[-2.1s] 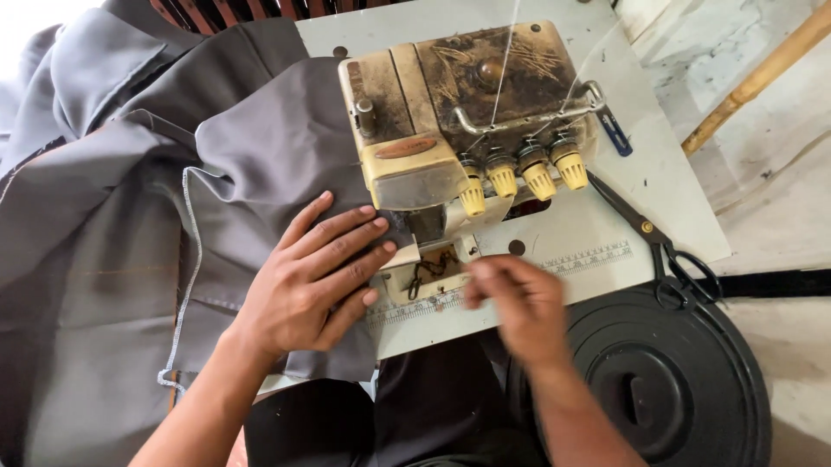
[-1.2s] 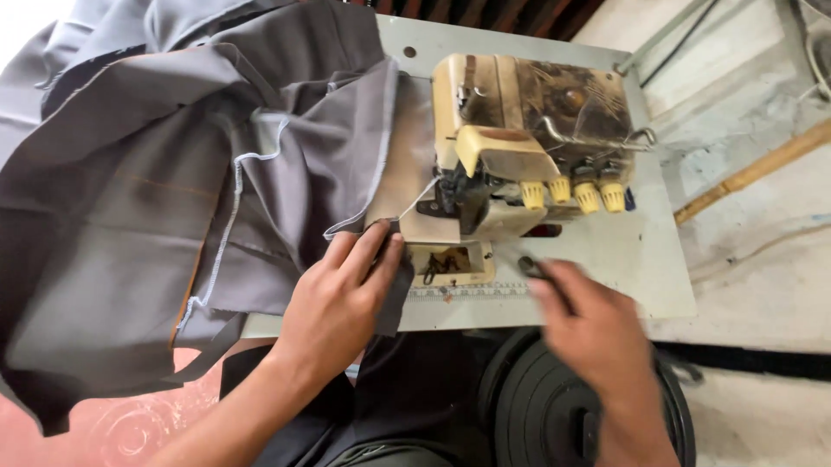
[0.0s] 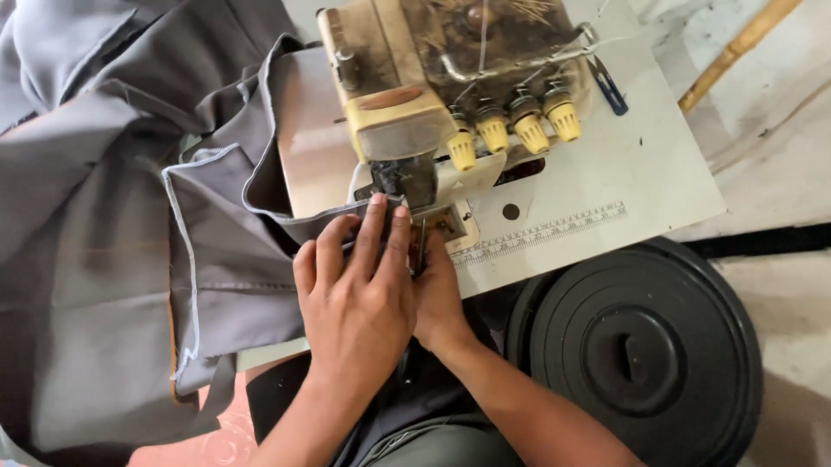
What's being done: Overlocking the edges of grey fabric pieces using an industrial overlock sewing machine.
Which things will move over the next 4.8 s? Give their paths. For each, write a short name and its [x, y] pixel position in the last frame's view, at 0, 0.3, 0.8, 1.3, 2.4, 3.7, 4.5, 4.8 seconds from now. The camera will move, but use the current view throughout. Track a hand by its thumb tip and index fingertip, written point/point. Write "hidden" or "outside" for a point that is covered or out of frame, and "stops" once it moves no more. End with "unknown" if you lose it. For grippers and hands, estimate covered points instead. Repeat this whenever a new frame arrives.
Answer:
black tailor's scissors: [415, 266] [428, 276] [454, 298] [478, 287] [444, 323] [495, 279] hidden hidden
grey fabric piece with overlocked edges: [247, 240] [254, 242] [253, 256] [292, 242] [284, 214] [221, 286] [658, 411] [651, 387]
left hand: [398, 252]/[402, 208] [420, 246]/[405, 202] [431, 250]/[401, 197] [405, 265]/[397, 222] [392, 274]/[404, 221] [309, 287]/[318, 276] [454, 396]/[481, 309] [547, 444]/[553, 439]
right hand: [385, 252]/[399, 227] [391, 251]/[383, 238] [426, 268]/[422, 301] [432, 267]/[427, 244] [412, 287]/[407, 253] [372, 241]/[385, 219] [807, 458]/outside unknown

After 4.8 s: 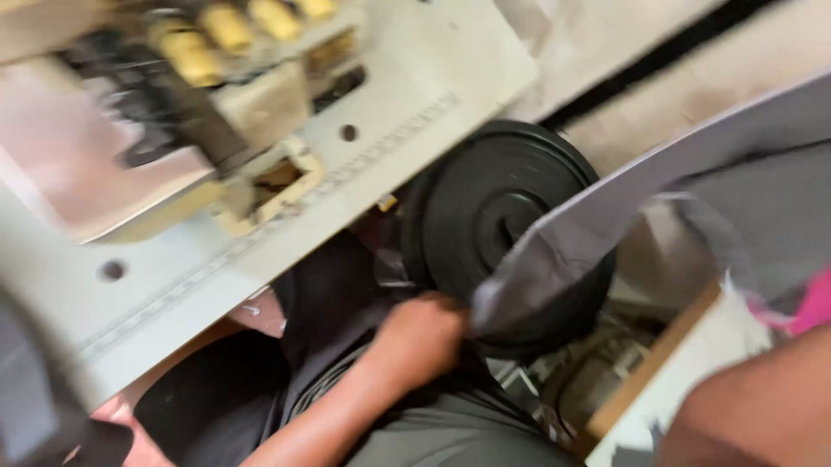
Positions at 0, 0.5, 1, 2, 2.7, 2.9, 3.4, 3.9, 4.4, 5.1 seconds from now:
black tailor's scissors: hidden hidden [502, 42] [472, 32] [462, 18] stops
grey fabric piece with overlocked edges: [529, 253] [525, 231] [497, 221] stops
grey fabric piece with orange chalk marks: [32, 389] [32, 389] outside [235, 327] [169, 305] [186, 310] [170, 304] [162, 293] [161, 293] [161, 282]
left hand: [451, 337]/[456, 331] [91, 353]/[79, 336] outside [54, 165]/[3, 126] [43, 196]/[1, 150] [122, 174]/[131, 172] [222, 242]/[142, 191] [212, 216]/[171, 160] [221, 205]/[183, 154] [190, 196]/[138, 136]

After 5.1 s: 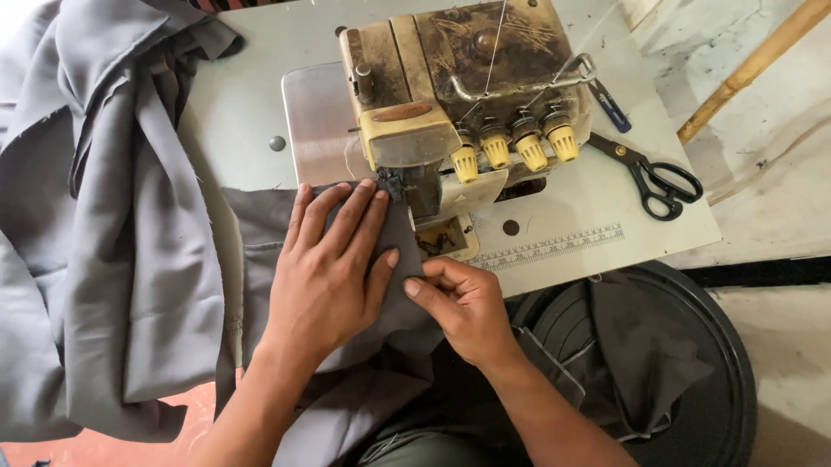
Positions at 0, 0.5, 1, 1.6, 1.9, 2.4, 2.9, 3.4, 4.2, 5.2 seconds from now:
black tailor's scissors: [641, 165] [641, 165] [641, 165] [641, 165] [641, 165] [641, 165] [641, 165] [660, 171] [564, 280] [657, 226]
grey fabric piece with orange chalk marks: [340, 298] [360, 280] [348, 272] [334, 249] [333, 243] [317, 238] [309, 220] [290, 232] [196, 229] [274, 252]
left hand: [395, 248]/[383, 195] [374, 185]/[357, 155] [389, 222]/[386, 208] [431, 300]/[422, 248] [413, 274]/[413, 229] [375, 264]/[399, 236] [339, 230]/[379, 217] [334, 172]/[375, 161] [315, 277]/[323, 250] [444, 293]/[405, 215]
right hand: [407, 284]/[418, 293] [412, 272]/[411, 257] [416, 263]/[417, 256] [419, 249]/[414, 255] [418, 240]/[411, 246] [409, 225]/[412, 255] [398, 214]/[417, 254] [596, 167]/[619, 126] [450, 251]/[467, 241] [600, 171]/[595, 149]

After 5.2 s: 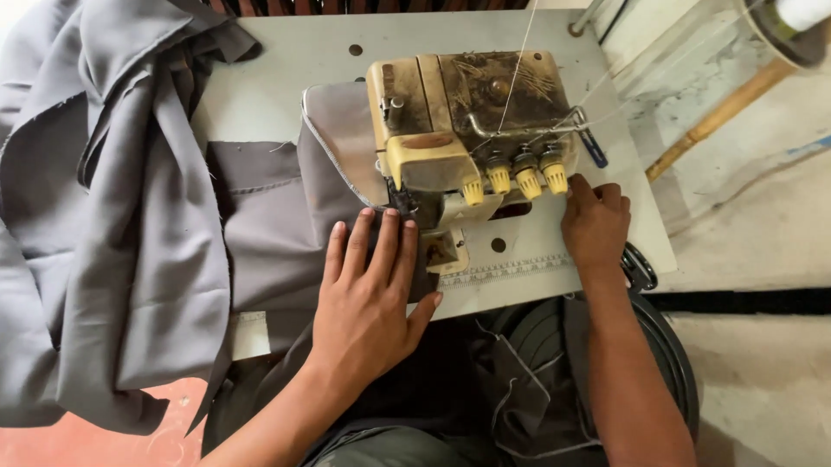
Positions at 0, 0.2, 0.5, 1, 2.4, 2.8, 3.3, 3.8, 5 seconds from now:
black tailor's scissors: [621, 249] [618, 237] [619, 230] [609, 224] stops
grey fabric piece with orange chalk marks: [292, 246] [304, 238] [301, 236] [302, 232] [330, 236] [330, 224] [329, 229] [334, 218] [327, 224]
left hand: [439, 294]/[411, 223] [444, 284]/[415, 219] [428, 287]/[409, 220] [419, 298]/[407, 224] [368, 210]/[368, 190] [377, 219]/[377, 199] [371, 202]/[370, 173] [374, 208]/[374, 202] [372, 199]/[369, 169]
right hand: [576, 197]/[572, 178] [581, 210]/[572, 172] [576, 200]/[572, 190] [442, 297]/[443, 259] [404, 305]/[416, 323] [408, 307]/[407, 309] [407, 319]/[412, 318] [414, 322]/[411, 318] [403, 311]/[404, 316]

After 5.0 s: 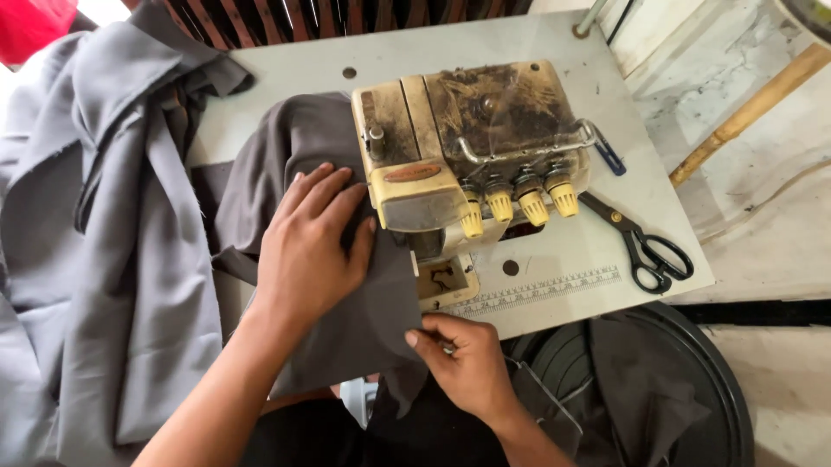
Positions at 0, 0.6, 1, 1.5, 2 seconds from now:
grey fabric piece with orange chalk marks: [325, 246] [319, 246] [323, 231] [329, 217] [326, 207]
left hand: [368, 217]/[364, 186] [367, 240]/[365, 210] [370, 219]/[364, 223] [369, 197]/[368, 177] [405, 287]/[384, 239]
right hand: [410, 334]/[412, 338] [411, 348]/[416, 348] [414, 341]/[415, 333] [413, 310]/[417, 297] [418, 324]/[415, 319]

